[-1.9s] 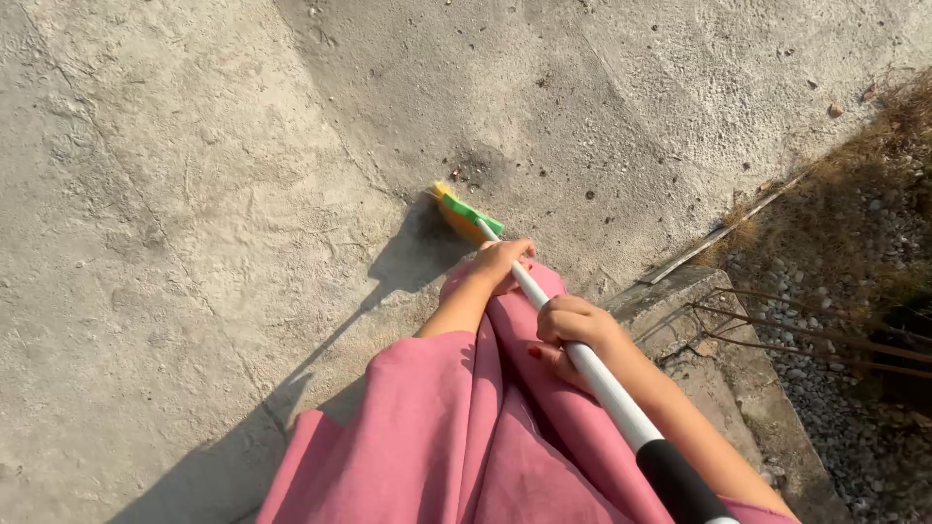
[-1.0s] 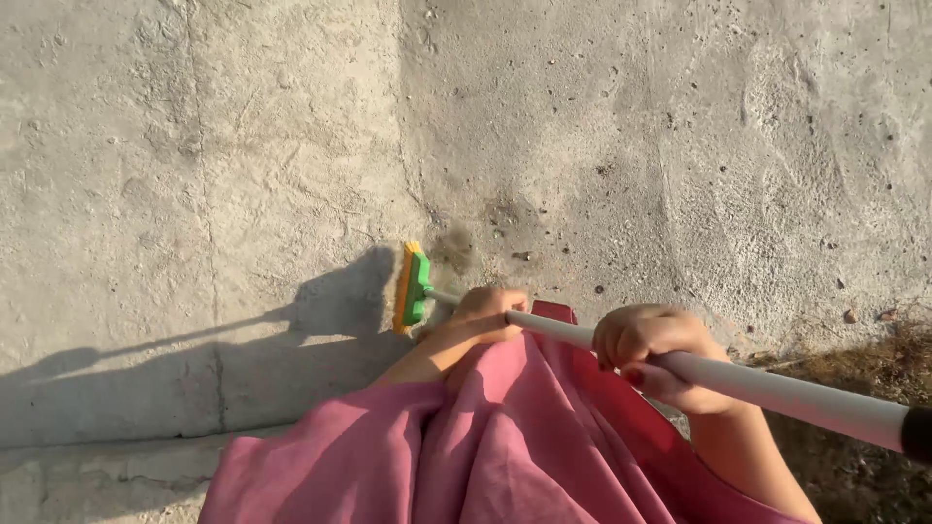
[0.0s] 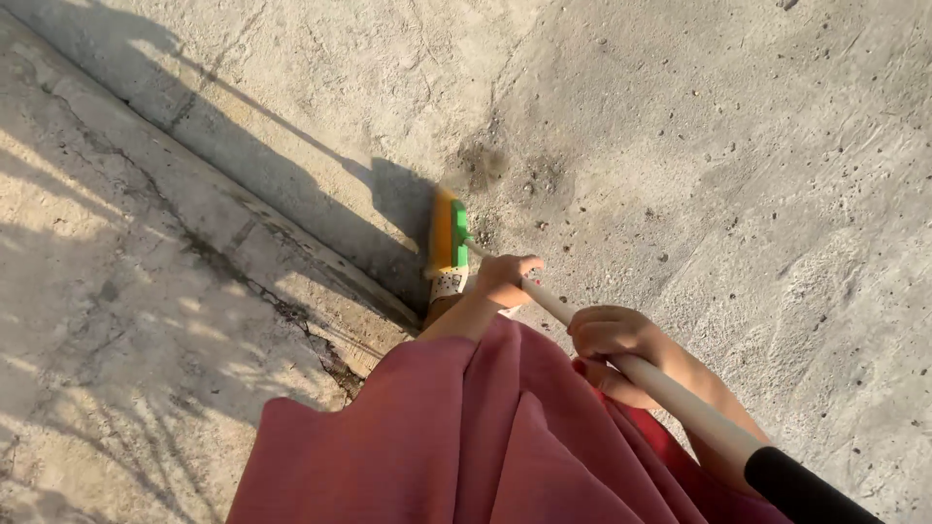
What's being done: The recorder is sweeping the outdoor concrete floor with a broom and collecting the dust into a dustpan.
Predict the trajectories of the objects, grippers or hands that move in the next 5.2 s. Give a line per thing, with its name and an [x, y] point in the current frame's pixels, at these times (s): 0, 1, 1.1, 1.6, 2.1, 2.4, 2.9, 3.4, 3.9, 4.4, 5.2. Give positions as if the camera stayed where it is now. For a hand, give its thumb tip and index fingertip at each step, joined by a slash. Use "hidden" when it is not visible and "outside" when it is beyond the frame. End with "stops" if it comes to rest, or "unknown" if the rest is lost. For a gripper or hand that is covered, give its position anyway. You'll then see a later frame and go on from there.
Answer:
white-handled broom with green and yellow head: [545, 298] [620, 241] [632, 218] [591, 111] [641, 56] outside outside outside outside outside outside
left hand: [536, 287]/[540, 267] [616, 222]/[617, 213] [610, 206]/[607, 194] [593, 127]/[597, 117] [622, 86]/[625, 74] outside outside outside outside outside outside
right hand: [596, 372]/[609, 369] [656, 340]/[687, 327] [729, 303]/[762, 295] [635, 122]/[658, 106] [746, 21]/[785, 2] outside outside outside outside outside outside

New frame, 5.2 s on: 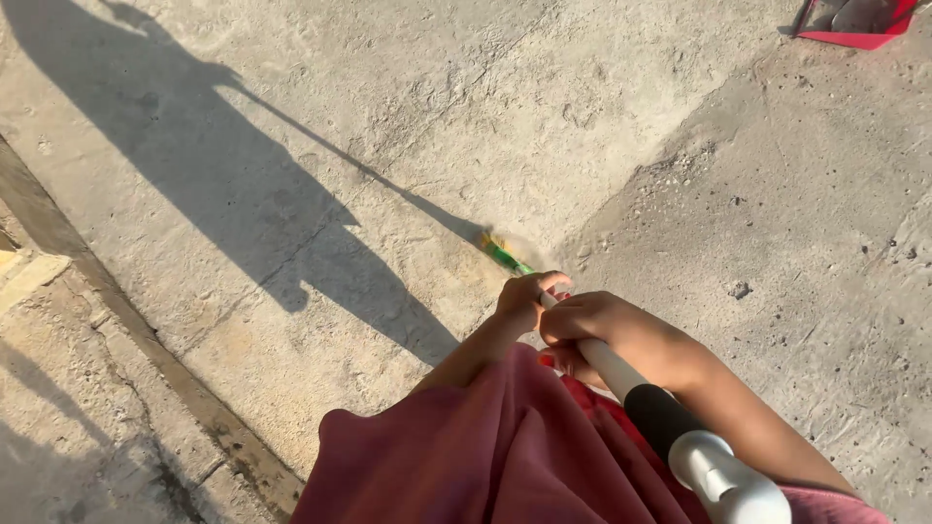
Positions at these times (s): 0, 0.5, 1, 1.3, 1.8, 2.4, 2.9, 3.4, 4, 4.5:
white-handled broom with green and yellow head: [549, 301] [546, 307] [591, 348] [651, 390] outside outside [519, 481] outside outside outside
left hand: [560, 307]/[565, 284] [560, 310]/[565, 295] [592, 350]/[601, 336] [645, 379]/[652, 363] outside outside [522, 437]/[531, 436] outside outside outside
right hand: [552, 359]/[562, 355] [539, 345]/[548, 346] [617, 377]/[634, 388] [677, 453]/[710, 476] outside outside outside outside outside outside

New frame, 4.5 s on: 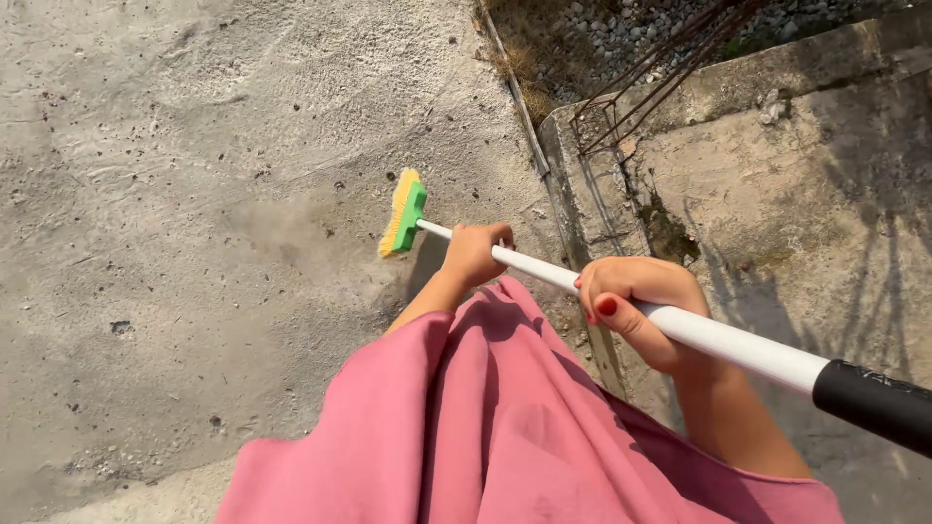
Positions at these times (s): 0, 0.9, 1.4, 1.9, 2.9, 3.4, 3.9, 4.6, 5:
white-handled broom with green and yellow head: [534, 268] [545, 169] [506, 113] [495, 93] outside outside outside outside [370, 36]
left hand: [509, 256]/[507, 251] [540, 191]/[553, 184] [502, 150]/[509, 141] [501, 149]/[506, 140] [560, 33]/[564, 12] [472, 14]/outside outside outside [395, 80]/[390, 91]
right hand: [599, 307]/[613, 324] [528, 134]/[554, 162] [491, 52]/[518, 85] [463, 25]/[495, 48] outside outside outside outside outside

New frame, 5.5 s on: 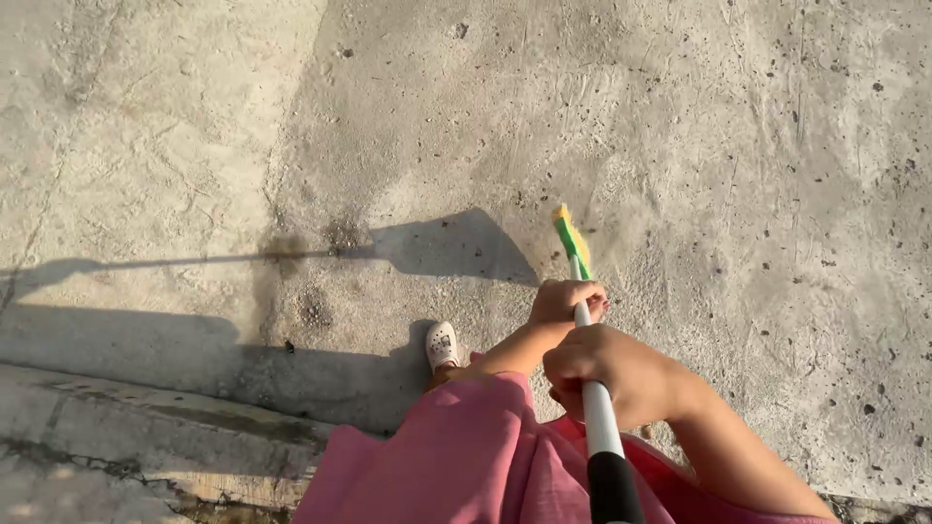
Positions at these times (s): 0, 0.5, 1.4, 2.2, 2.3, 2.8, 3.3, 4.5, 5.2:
white-handled broom with green and yellow head: [582, 314] [378, 342] [443, 244] [475, 218] [462, 249] [490, 145] [389, 251] [412, 14] outside
left hand: [602, 306]/[602, 297] [379, 352]/[379, 330] [447, 267]/[442, 248] [465, 256]/[450, 243] [455, 278]/[443, 267] [500, 154]/[494, 151] [397, 287]/[383, 277] [432, 51]/[427, 50] [423, 54]/[413, 53]
right hand: [572, 412]/[586, 395] [399, 364]/[407, 350] [474, 229]/[480, 220] [519, 176]/[528, 161] [504, 214]/[512, 194] [534, 139]/[546, 105] [405, 207]/[405, 190] outside outside

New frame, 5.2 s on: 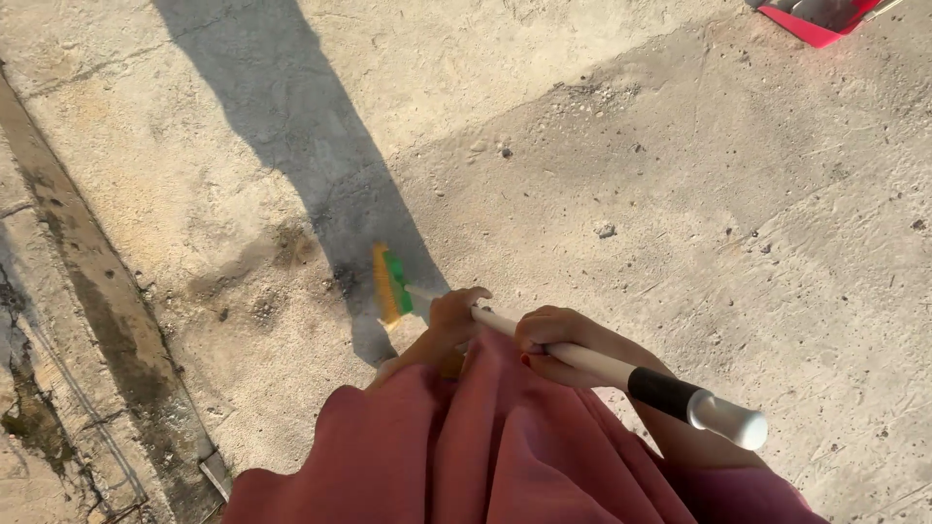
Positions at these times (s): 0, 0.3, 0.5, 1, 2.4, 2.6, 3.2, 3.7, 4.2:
white-handled broom with green and yellow head: [497, 322] [587, 303] [597, 288] [564, 238] [494, 122] [577, 111] [628, 88] [739, 3] outside
left hand: [491, 314]/[489, 298] [602, 288]/[599, 278] [589, 277]/[578, 271] [568, 246]/[570, 234] [475, 162]/[479, 148] [571, 144]/[576, 134] [585, 141]/[581, 124] [718, 61]/[714, 54] [678, 58]/[689, 47]
right hand: [528, 360]/[541, 357] [598, 390]/[607, 379] [653, 352]/[682, 348] [570, 261]/[586, 257] [544, 88]/[556, 88] [611, 82]/[626, 77] [721, 32]/[738, 30] outside outside

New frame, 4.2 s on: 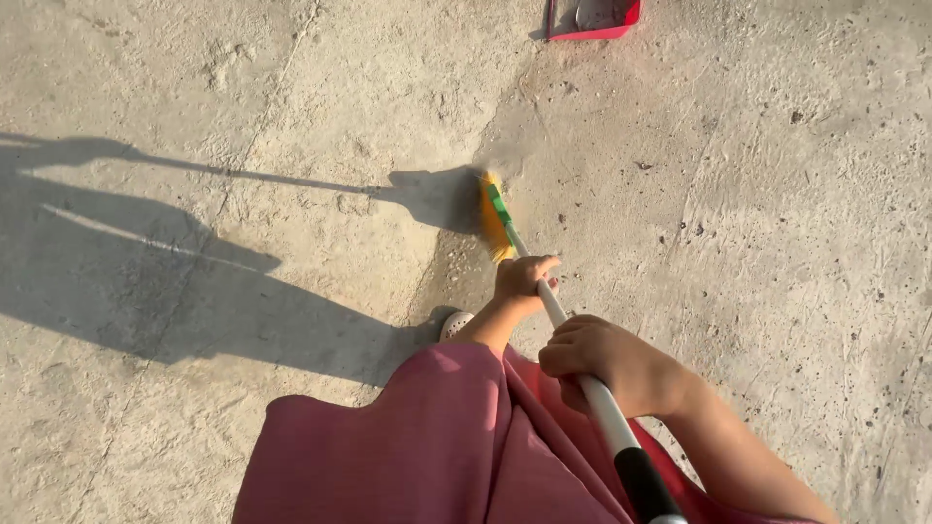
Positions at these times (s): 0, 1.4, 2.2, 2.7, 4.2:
white-handled broom with green and yellow head: [552, 304] [534, 301] [563, 416] [637, 481] [697, 291]
left hand: [555, 282]/[556, 264] [544, 283]/[544, 266] [562, 375]/[558, 362] [623, 432]/[622, 422] [661, 285]/[669, 272]
right hand: [570, 389]/[580, 376] [538, 412]/[548, 399] outside outside [793, 341]/[800, 336]

